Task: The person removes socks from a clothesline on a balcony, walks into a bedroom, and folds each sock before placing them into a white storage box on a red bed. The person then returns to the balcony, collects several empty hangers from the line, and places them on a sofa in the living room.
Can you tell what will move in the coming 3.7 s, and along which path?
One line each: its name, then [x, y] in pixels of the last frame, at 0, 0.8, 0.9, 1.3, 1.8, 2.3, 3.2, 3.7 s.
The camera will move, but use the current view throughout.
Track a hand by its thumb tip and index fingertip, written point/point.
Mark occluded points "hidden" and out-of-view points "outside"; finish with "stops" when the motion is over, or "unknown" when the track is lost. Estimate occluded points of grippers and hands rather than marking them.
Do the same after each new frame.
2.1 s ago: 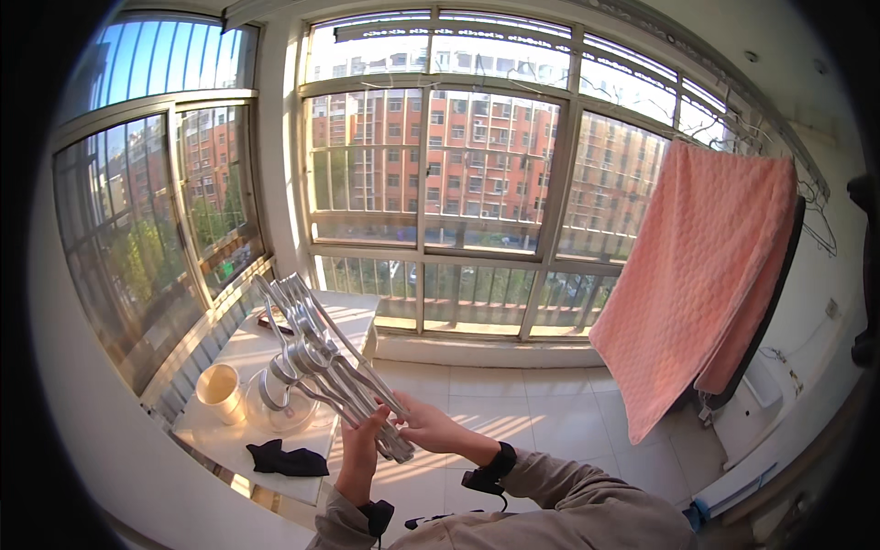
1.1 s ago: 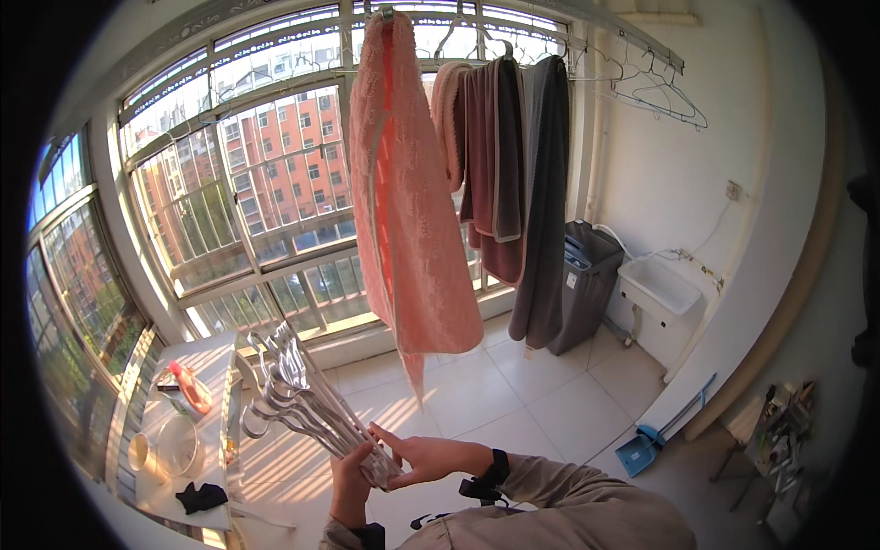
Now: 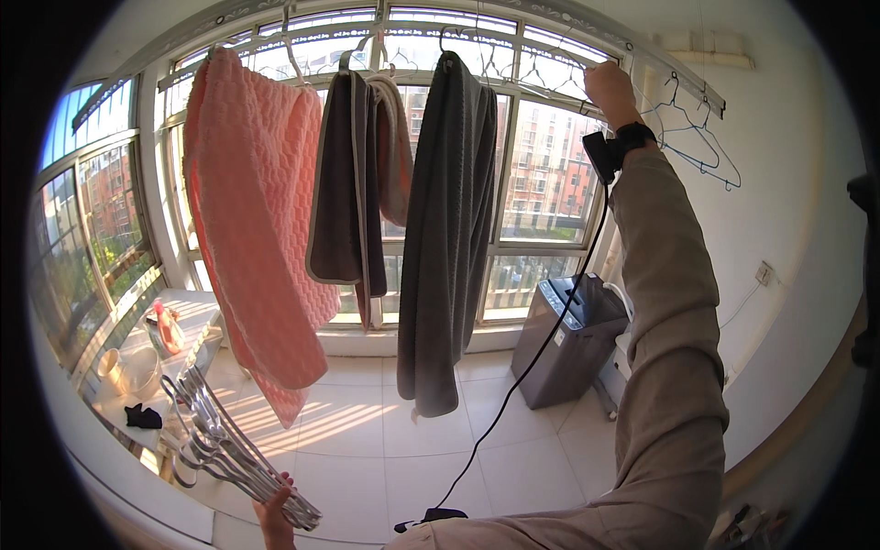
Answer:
bunch of silver metal hangers: [231, 448] [262, 472] [266, 480] [292, 495] [328, 487] [354, 462] [347, 459] [354, 449]
bunch of blue and white wire hangers: [646, 117] [661, 132] [655, 132] [637, 119] [629, 117] [659, 113] [640, 153] [652, 135]
left hand: [285, 491]/[269, 472] [319, 516]/[301, 497] [326, 521]/[306, 503] [357, 518]/[334, 505] [390, 505]/[366, 495] [407, 488]/[390, 477] [402, 487]/[397, 479] [407, 481]/[405, 476]
right hand: [584, 71]/[592, 79] [644, 118]/[652, 117] [642, 121]/[649, 122] [649, 127]/[656, 119] [662, 125]/[667, 128] [700, 122]/[704, 123] [696, 154]/[699, 156] [720, 135]/[722, 147]

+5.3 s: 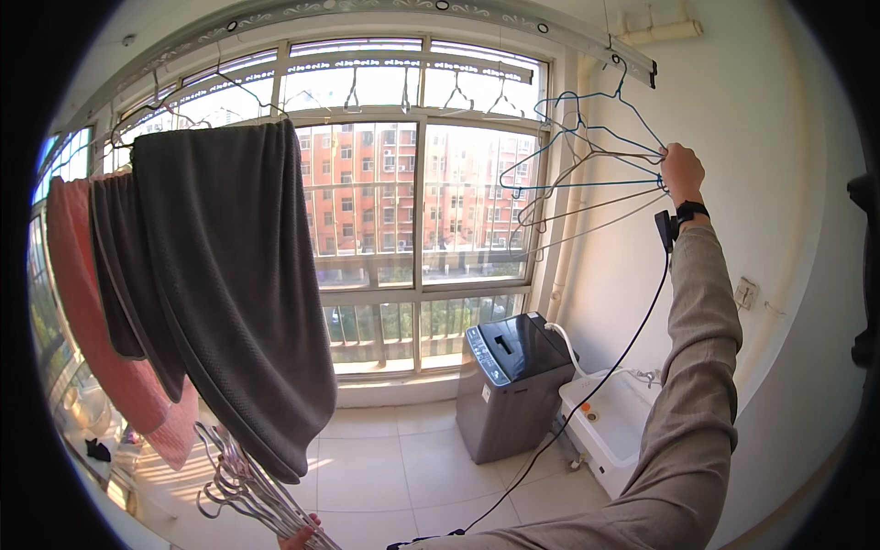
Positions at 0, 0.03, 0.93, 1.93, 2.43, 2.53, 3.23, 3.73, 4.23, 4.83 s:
bunch of blue and white wire hangers: [588, 162] [591, 163] [581, 176] outside hidden hidden hidden hidden hidden hidden
left hand: [304, 526]/[307, 518] [305, 526]/[308, 518] [311, 547]/[302, 528] unknown
right hand: [664, 148]/[671, 157] [666, 147]/[673, 157] [655, 167]/[660, 180] outside unknown

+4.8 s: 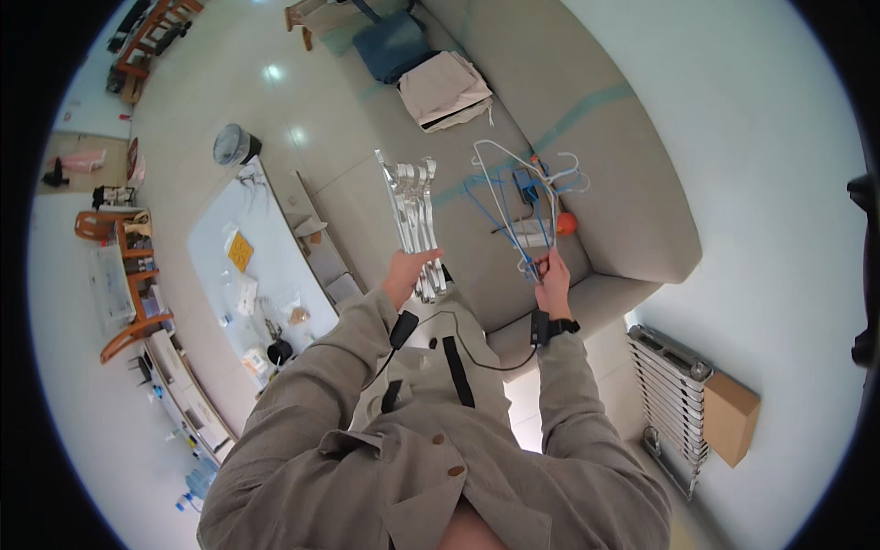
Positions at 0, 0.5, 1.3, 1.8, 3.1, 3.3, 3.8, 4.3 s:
bunch of silver metal hangers: [414, 220] [435, 176] [450, 168] stops
bunch of blue and white wire hangers: [518, 203] [488, 166] stops
black corded device: [525, 186] [525, 186] [537, 205] [592, 269] stops
wooden massage stick with orange ball: [557, 202] [557, 202] [557, 202] [557, 202] [554, 203] [563, 220] stops
small clear plastic bag: [531, 234] [531, 234] [531, 234] [531, 234] [531, 234] [531, 234] [529, 239] [689, 225]
left hand: [439, 248]/[428, 250] [451, 202]/[430, 205] [449, 217]/[413, 208] [447, 231]/[419, 215] [433, 234]/[418, 222] [434, 235]/[421, 224] [437, 238]/[425, 227] [457, 229]/[448, 220]
right hand: [554, 246]/[544, 257] [508, 208]/[504, 216] [532, 214]/[547, 213] [588, 274]/[603, 274] [559, 239]/[574, 228] [571, 256]/[583, 248] [537, 245]/[540, 254] [688, 263]/[686, 266]

